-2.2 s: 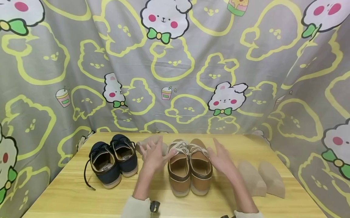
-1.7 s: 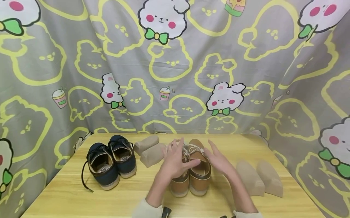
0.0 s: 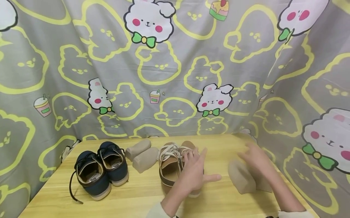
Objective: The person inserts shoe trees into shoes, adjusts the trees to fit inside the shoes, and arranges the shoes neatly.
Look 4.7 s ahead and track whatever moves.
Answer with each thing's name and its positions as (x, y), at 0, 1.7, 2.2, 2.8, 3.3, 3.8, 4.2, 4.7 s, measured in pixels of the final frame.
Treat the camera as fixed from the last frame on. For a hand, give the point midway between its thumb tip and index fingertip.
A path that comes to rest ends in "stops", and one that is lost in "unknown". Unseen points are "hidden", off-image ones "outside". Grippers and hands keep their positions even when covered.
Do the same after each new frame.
beige shoe tree: (263, 182) (258, 172) (256, 169) (249, 155) (233, 148) (219, 145) (212, 145) (208, 149)
left hand: (215, 162) (217, 163) (213, 161) (197, 158) (193, 161) (192, 166) stops
right hand: (244, 149) (260, 172) (262, 171) (253, 157) (238, 146) (228, 145) (222, 146) (217, 149)

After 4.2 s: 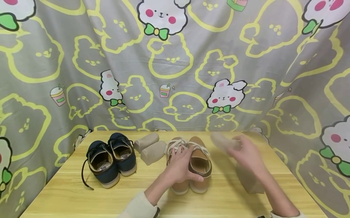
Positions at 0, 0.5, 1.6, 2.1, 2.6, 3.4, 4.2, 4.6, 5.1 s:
beige shoe tree: (224, 143) (219, 146) (214, 149) (212, 152) (212, 157) (207, 161) (202, 160) (200, 160) (198, 160)
right hand: (232, 145) (227, 147) (223, 144) (222, 145) (222, 149) (213, 157) (205, 157) (199, 161) (198, 162)

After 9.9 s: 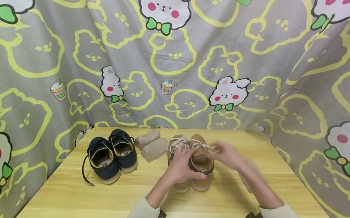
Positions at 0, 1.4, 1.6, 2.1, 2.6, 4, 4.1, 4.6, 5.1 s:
beige shoe tree: (255, 172) (248, 175) (247, 174) (244, 170) (241, 168) (239, 165) (239, 165) (238, 161) (233, 162)
right hand: (209, 151) (249, 169) (248, 170) (246, 168) (245, 164) (243, 165) (243, 164) (242, 162) (240, 158)

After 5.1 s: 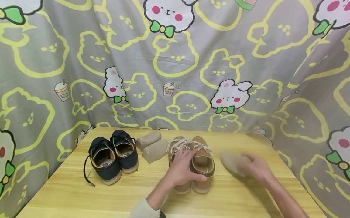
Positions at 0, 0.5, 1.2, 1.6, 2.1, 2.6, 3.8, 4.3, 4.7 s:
beige shoe tree: (234, 164) (229, 159) (224, 151) (217, 147) (210, 146) (206, 148) (196, 163) (192, 168) (186, 165)
left hand: (202, 164) (200, 161) (177, 149) (179, 152) (179, 152) (182, 162) unknown
right hand: (241, 160) (237, 155) (231, 148) (225, 144) (218, 144) (213, 146) (203, 160) (197, 164) (191, 159)

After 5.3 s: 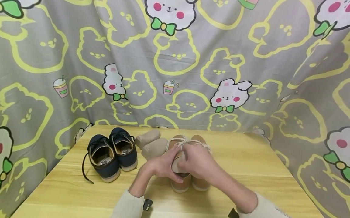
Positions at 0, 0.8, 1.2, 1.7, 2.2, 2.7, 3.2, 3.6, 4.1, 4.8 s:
right hand: (182, 160) (177, 158) (178, 158) (177, 160) (177, 155) stops

